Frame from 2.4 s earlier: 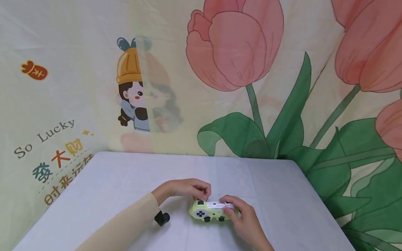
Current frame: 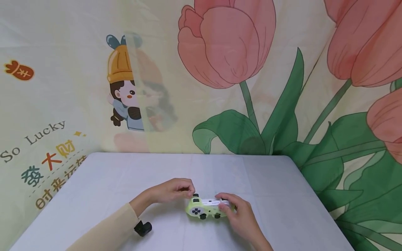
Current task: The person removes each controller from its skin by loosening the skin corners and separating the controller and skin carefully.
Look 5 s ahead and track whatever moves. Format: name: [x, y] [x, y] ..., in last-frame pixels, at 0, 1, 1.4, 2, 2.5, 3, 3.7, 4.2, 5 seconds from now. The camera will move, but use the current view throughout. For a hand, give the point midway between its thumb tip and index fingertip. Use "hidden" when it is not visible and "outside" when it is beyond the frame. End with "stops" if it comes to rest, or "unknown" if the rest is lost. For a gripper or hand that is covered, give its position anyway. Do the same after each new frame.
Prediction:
left hand: [189, 198] [189, 199] [189, 199] [190, 199] [195, 195] [200, 203] [200, 205] stops

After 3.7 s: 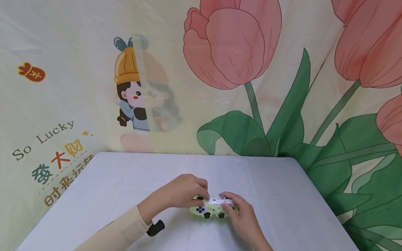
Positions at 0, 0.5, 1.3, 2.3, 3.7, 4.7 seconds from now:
left hand: [204, 205] [204, 206] [205, 207] [199, 205] [194, 205] [192, 204]

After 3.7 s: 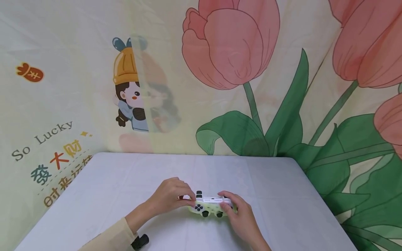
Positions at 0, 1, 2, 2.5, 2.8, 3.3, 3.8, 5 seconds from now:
left hand: [193, 205] [191, 204] [186, 213] [186, 214] [186, 213] [190, 210] [192, 203] [187, 200]

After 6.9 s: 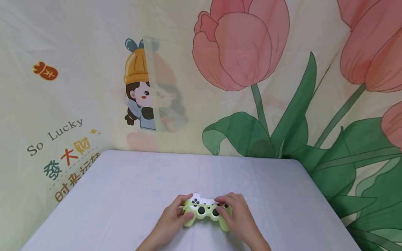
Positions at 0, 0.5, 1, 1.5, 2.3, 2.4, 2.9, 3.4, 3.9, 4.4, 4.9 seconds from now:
right hand: [214, 206] [215, 210] [216, 210] [216, 210] [215, 212] [215, 213] [217, 224] [216, 220] [216, 216] [210, 209] [201, 211]

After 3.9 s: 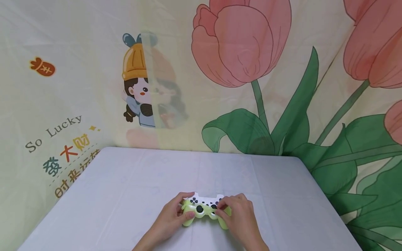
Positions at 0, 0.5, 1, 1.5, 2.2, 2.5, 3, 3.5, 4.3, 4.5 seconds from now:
right hand: [215, 213] [208, 207] [200, 209] [200, 210] [200, 210] [200, 213] [202, 219] [202, 220] [202, 211] [209, 206]

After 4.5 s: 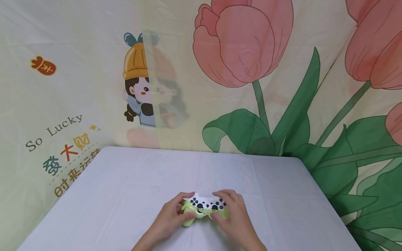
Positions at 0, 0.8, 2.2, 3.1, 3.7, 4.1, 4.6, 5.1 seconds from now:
white game controller: [207, 205] [206, 204] [205, 196] [206, 200] stops
light green silicone controller skin: [207, 213] [206, 212] [205, 203] [206, 208] [206, 211] [207, 212] [207, 213] [207, 208]
left hand: [194, 205] [192, 202] [188, 206] [189, 213] [189, 216] [190, 216] [189, 217] [188, 213]
right hand: [210, 206] [216, 209] [217, 208] [218, 214] [221, 219] [222, 219] [225, 220] [221, 214]

